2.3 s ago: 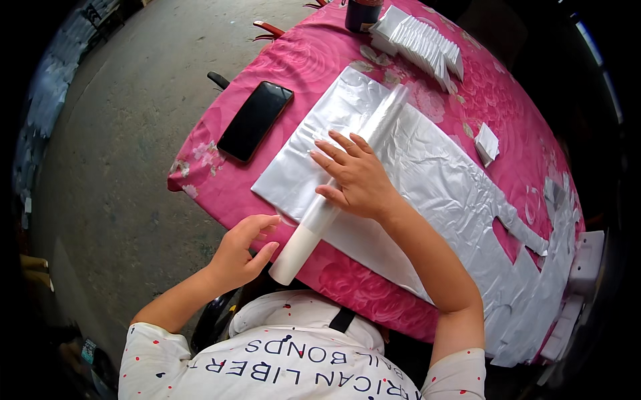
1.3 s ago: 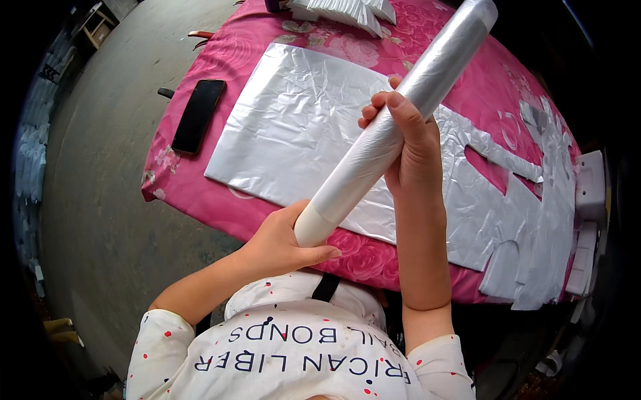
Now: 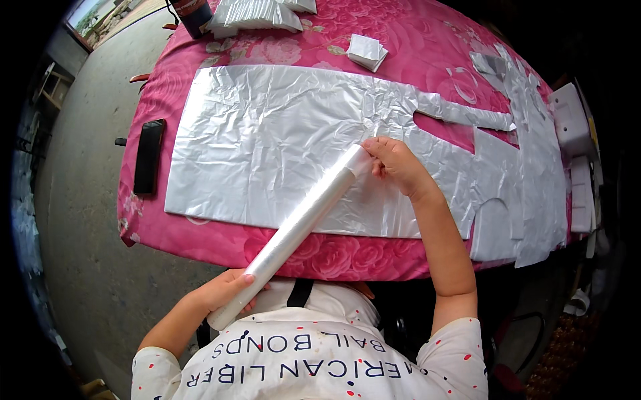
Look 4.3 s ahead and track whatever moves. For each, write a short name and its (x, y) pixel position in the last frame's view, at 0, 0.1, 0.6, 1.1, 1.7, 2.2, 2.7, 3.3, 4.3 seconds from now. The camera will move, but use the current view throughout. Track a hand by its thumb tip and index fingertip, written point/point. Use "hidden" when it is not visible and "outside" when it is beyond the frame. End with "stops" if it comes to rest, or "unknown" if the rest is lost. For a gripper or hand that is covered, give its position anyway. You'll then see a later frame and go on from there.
white plastic pipe: (287, 243) (287, 242) (272, 275) (318, 200) (318, 182) (441, 140) (342, 158) (348, 118) (348, 118)
thin white plastic bag: (303, 222) (303, 220) (407, 170) (344, 169) (339, 163) (341, 167) (337, 182) (338, 186) (345, 195)
left hand: (253, 274)/(266, 289) (258, 277)/(266, 286) (237, 308)/(242, 305) (300, 213)/(304, 187) (329, 277)/(342, 228) (332, 278)/(346, 231) (330, 272)/(351, 245) (306, 268)/(320, 260) (324, 217)/(338, 187)
right hand: (364, 143)/(359, 153) (355, 152)/(356, 161) (457, 121)/(458, 124) (387, 101)/(388, 103) (350, 176)/(348, 146) (450, 170)/(459, 152) (361, 170)/(355, 144) (352, 223)/(333, 209) (353, 207)/(349, 194)

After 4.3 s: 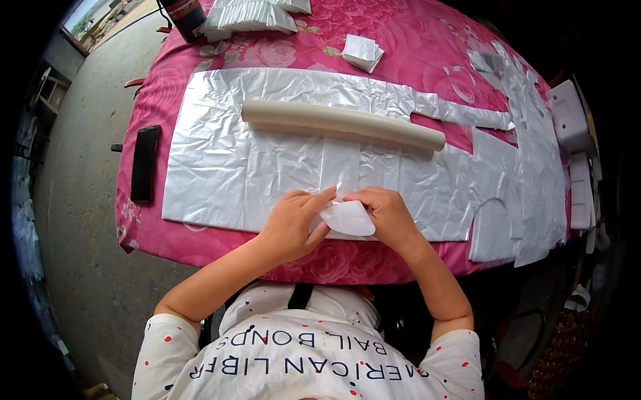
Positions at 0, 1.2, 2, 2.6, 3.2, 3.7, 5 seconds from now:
thin white plastic bag: (343, 200) (343, 170) (336, 199) (333, 193) (334, 186) (338, 188) (242, 283)
left hand: (322, 222)/(335, 193) (342, 231)/(337, 184) (312, 239)/(334, 214) (313, 216)/(321, 188) (316, 194)/(318, 158) (358, 224)/(339, 161) (244, 289)/(245, 284)
right hand: (351, 212)/(346, 199) (350, 191)/(356, 197) (349, 221)/(339, 209) (350, 207)/(350, 205) (347, 185)/(354, 202) (347, 189)/(353, 202) (255, 276)/(245, 265)

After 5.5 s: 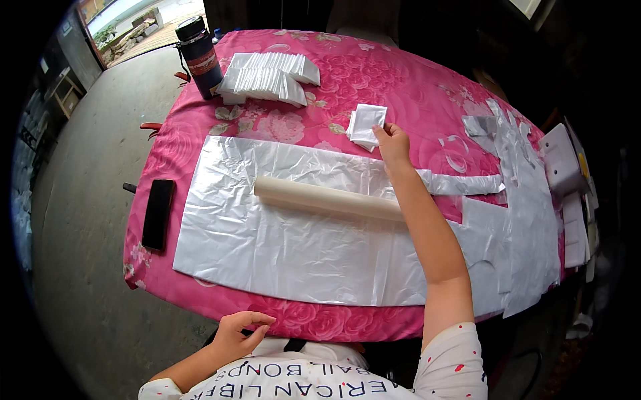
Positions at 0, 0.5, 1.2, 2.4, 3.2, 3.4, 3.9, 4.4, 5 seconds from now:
white plastic pipe: (346, 203) (340, 202) (370, 254) (379, 254) (377, 255) (381, 256) (387, 257) (382, 256) (381, 259)
thin white plastic bag: (371, 120) (380, 134) stops
thin white plastic bag: (316, 225) (316, 225) (316, 225) (308, 225) (327, 216) (333, 219) (341, 230) (316, 226) (308, 225)
left hand: (266, 328)/(272, 319) (270, 323)/(276, 314) (377, 304)/(391, 262) (202, 279)/(208, 276) (386, 284)/(391, 246) (390, 284)/(399, 249) (339, 274)/(340, 270) (221, 219)/(232, 206) (369, 274)/(372, 243)
right hand: (373, 126)/(373, 127) (369, 200)/(371, 178) (437, 260)/(446, 238) (492, 249)/(496, 238) (495, 260)/(498, 255) (496, 261)/(500, 263) (361, 333)/(371, 316) (366, 334)/(382, 330) (379, 299)/(387, 306)

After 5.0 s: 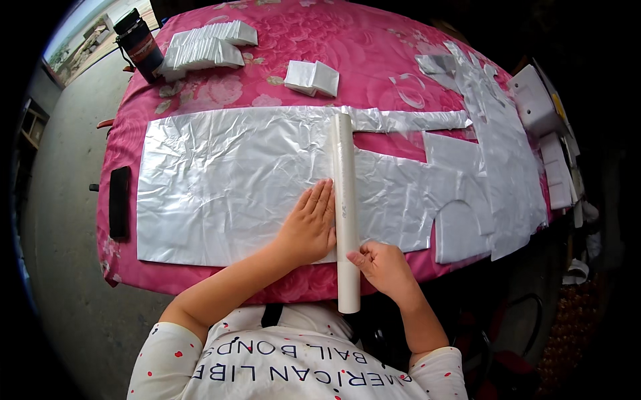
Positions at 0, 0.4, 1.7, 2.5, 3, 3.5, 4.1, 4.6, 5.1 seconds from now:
white plastic pipe: (346, 208) (346, 207) (348, 210) (239, 207) (189, 209) (178, 206) (215, 200) (238, 207) (232, 271)
thin white plastic bag: (265, 183) (266, 182) (257, 182) (197, 181) (185, 188) (169, 185) (211, 173) (239, 184) (243, 243)
left hand: (333, 225)/(332, 190) (334, 225)/(333, 190) (324, 161)/(321, 140) (164, 167)/(175, 158) (169, 282)/(163, 265) (186, 299)/(191, 276) (210, 313)/(223, 293) (219, 305)/(240, 281) (215, 304)/(226, 304)
right hand: (346, 250)/(359, 258) (364, 120)/(352, 123) (333, 205)/(327, 185) (198, 295)/(173, 261) (178, 219)/(160, 195) (152, 190)/(169, 154) (185, 163)/(204, 143) (216, 169)/(231, 150) (294, 150)/(304, 144)

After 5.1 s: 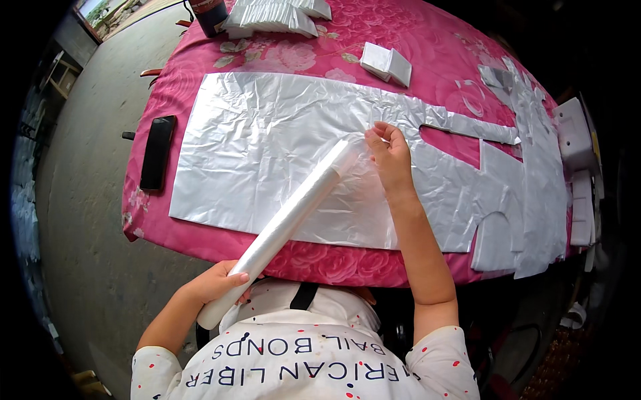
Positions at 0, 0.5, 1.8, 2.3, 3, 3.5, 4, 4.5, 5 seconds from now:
white plastic pipe: (272, 243) (270, 247) (340, 178) (344, 180) (349, 197) (348, 110) stops
thin white plastic bag: (292, 215) (287, 221) (349, 158) (345, 165) (339, 175) (336, 185) (336, 191) (339, 200) (345, 162)
left hand: (251, 275)/(259, 276) (250, 284)/(258, 285) (327, 265)/(347, 228) unknown
right hand: (365, 130)/(370, 126) (338, 156)/(340, 164) (371, 107)/(373, 107) (366, 200)/(363, 169) (379, 206)/(363, 182) (364, 151)/(351, 126) (355, 228)/(336, 211) (350, 223)/(340, 207) (353, 185)/(354, 193)

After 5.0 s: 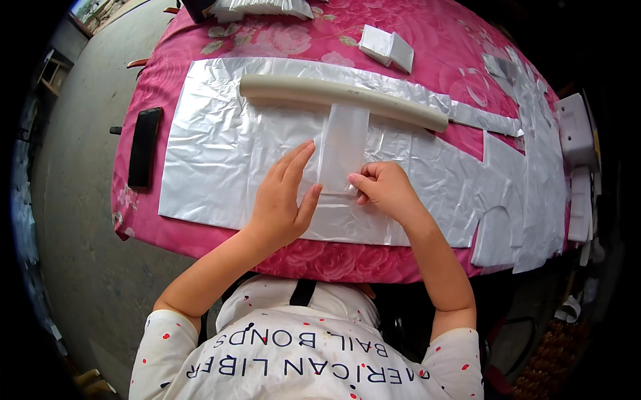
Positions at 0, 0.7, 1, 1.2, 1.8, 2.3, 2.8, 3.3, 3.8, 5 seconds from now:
thin white plastic bag: (344, 152) (340, 153) (341, 155) (341, 155) (334, 203) (334, 180) (335, 180) (336, 180) (332, 177) (277, 224)
left hand: (319, 189)/(316, 150) (338, 211)/(332, 170) (326, 205)/(330, 188) (323, 199)/(328, 191) (309, 238)/(330, 213) (314, 199)/(298, 152) (330, 200)/(323, 150) (357, 222)/(333, 155) (276, 261)/(283, 246) (267, 247)/(271, 238)
right hand: (351, 177)/(352, 184) (357, 186)/(353, 158) (365, 176)/(346, 152) (367, 175)/(346, 153) (351, 220)/(342, 209) (350, 188)/(352, 192) (345, 181)/(354, 193) (349, 202)/(362, 198) (310, 184)/(316, 146) (294, 238)/(293, 225)

